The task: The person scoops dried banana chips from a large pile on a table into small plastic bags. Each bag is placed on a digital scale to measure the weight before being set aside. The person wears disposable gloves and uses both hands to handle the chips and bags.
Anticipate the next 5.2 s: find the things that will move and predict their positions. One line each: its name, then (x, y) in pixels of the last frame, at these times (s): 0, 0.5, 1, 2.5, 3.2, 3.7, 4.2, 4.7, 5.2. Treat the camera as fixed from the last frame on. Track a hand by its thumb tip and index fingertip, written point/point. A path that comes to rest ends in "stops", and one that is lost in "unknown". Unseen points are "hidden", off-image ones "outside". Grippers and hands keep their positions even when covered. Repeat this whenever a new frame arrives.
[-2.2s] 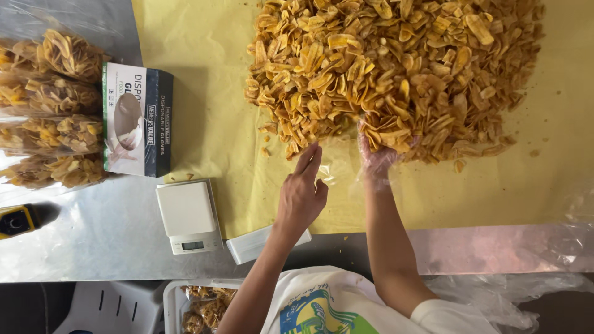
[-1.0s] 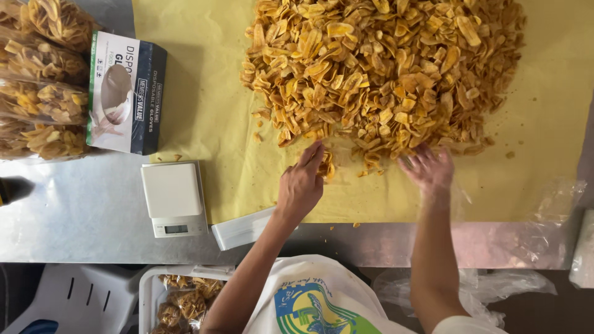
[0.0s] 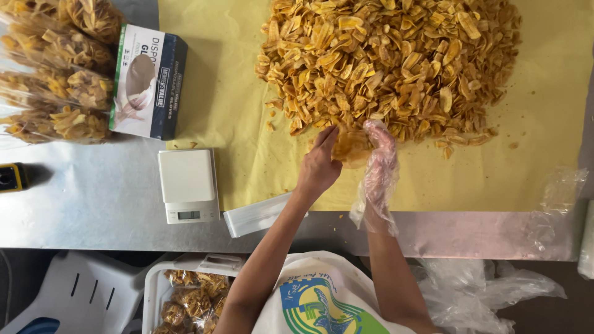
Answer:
small clear plastic chip bag: (346, 149) (278, 169) (165, 183) (137, 203) (137, 203) (137, 203) (137, 203) (95, 195) outside
left hand: (334, 161)/(336, 128) (263, 180)/(269, 147) (165, 196)/(158, 163) (134, 219)/(128, 202) (133, 220)/(128, 203) (133, 234)/(128, 219) (142, 223)/(136, 207) (79, 193)/(70, 164) outside
right hand: (380, 155)/(375, 129) (421, 147)/(423, 146) (339, 132)/(352, 108) (201, 205)/(200, 185) (186, 192)/(185, 180) (358, 141)/(366, 136) (342, 132)/(353, 122) (305, 155)/(308, 145) (289, 179)/(291, 172)

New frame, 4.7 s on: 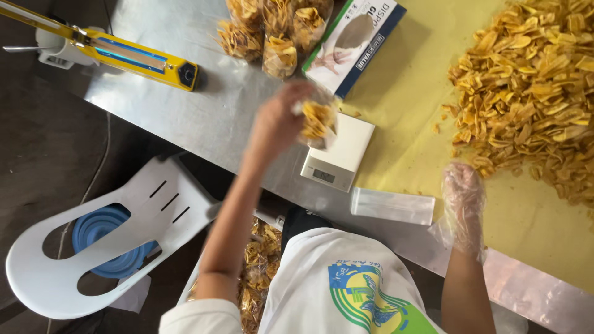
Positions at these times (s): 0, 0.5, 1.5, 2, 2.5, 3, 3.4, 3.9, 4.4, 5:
small clear plastic chip bag: (316, 121) outside hidden hidden hidden hidden hidden hidden hidden hidden
small clear plastic chip bag: hidden hidden hidden hidden hidden hidden (423, 209) (447, 189) (475, 190) (446, 169)
left hand: (295, 112)/(310, 84) outside (394, 221)/(397, 215) (391, 220)/(397, 216) (398, 212)/(402, 204) (402, 226)/(406, 222) (420, 212)/(413, 210) (449, 211)/(446, 209) (457, 213)/(469, 204) (430, 171)/(438, 170)
right hand: (446, 174)/(453, 166) (423, 189)/(427, 183) (463, 244)/(469, 237) (457, 243)/(464, 237) (454, 252)/(461, 246) (444, 244)/(449, 238) (436, 209)/(431, 206) (455, 194)/(445, 190) (498, 171)/(489, 170) (475, 216)/(442, 208)

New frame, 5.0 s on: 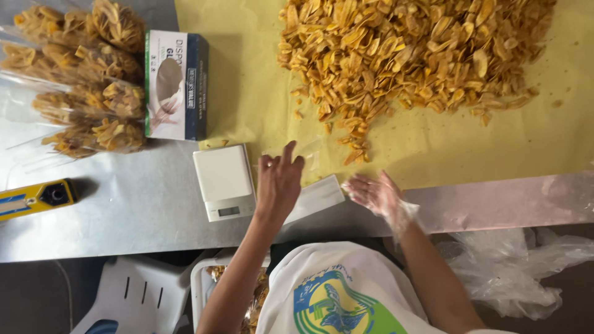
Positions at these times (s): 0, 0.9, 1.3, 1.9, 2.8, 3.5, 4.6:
small clear plastic chip bag: (304, 158) (345, 114) (350, 122) (320, 111) (321, 117) (313, 130) (195, 183)
left hand: (291, 168)/(300, 162) (331, 136)/(332, 101) (345, 132)/(343, 98) (307, 136)/(308, 92) (321, 143)/(322, 103) (306, 156)/(302, 117) (191, 204)/(179, 171)
right hand: (383, 165)/(354, 172) (425, 99)/(403, 80) (455, 99)/(429, 74) (360, 144)/(330, 144) (407, 95)/(391, 77) (379, 138)/(370, 107) (404, 80)/(421, 77)

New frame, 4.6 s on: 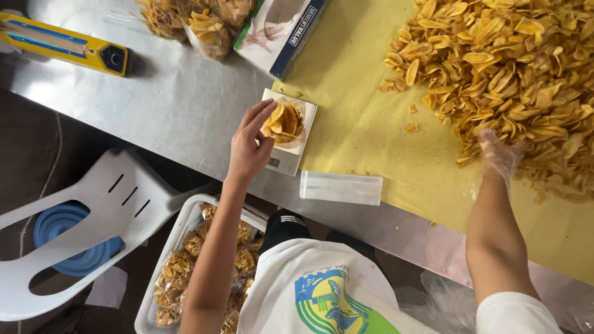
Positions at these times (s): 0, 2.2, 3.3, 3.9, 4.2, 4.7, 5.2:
small clear plastic chip bag: (283, 123) outside hidden hidden hidden hidden hidden
left hand: (267, 141)/(275, 104) outside (361, 208)/(363, 201) (360, 213)/(356, 208) (358, 205)/(367, 200) (370, 194)/(375, 185) (371, 201)/(376, 201)
right hand: (494, 127)/(509, 132) (428, 192)/(436, 187) (435, 226)/(439, 220) (427, 220)/(431, 214) (427, 225)/(431, 218) (426, 230)/(431, 221) (422, 229)/(426, 218)

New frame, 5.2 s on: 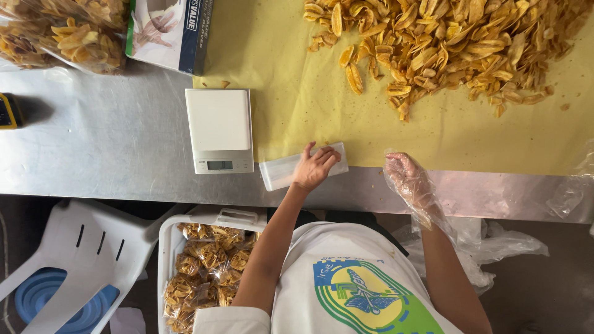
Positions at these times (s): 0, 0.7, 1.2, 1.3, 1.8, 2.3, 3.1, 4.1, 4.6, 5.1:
small clear plastic chip bag: hidden (304, 137) (384, 125) (386, 123) (389, 96) (394, 90) (425, 66) (410, 67) (403, 67) (410, 55)
left hand: (331, 161)/(336, 158) (343, 130)/(341, 134) (390, 142)/(388, 142) (380, 141)/(376, 135) (425, 135)/(437, 128) (391, 92)/(401, 74) (427, 71)/(435, 27) (408, 76)/(420, 30) (402, 73)/(409, 25) (402, 65)/(417, 10)
right hand: (389, 170)/(388, 157) (345, 149)/(340, 143) (405, 91)/(399, 78) (423, 84)/(417, 74) (427, 96)/(405, 87) (553, 98)/(527, 99) (519, 28)/(499, 14) (461, 63)/(427, 55) (505, 30)/(482, 12) (460, 44)/(457, 26)

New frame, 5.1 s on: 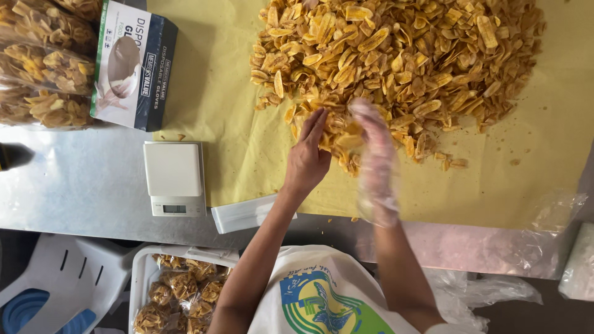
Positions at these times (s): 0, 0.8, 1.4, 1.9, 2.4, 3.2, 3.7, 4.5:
small clear plastic chip bag: (334, 135) (291, 154) (286, 158) (234, 179) (161, 177) (167, 176) stops
left hand: (320, 149)/(326, 106) (285, 176)/(292, 142) (292, 176)/(287, 142) (210, 201)/(212, 168) (136, 203)/(130, 171) (110, 222)/(100, 205) (106, 230)/(97, 214) (171, 192)/(143, 171)
right hand: (360, 142)/(359, 124) (399, 111)/(402, 96) (328, 160)/(335, 141) (399, 167)/(410, 156) (353, 135)/(364, 116) (343, 140)/(344, 137) (261, 121)/(264, 120) (161, 178)/(172, 171)

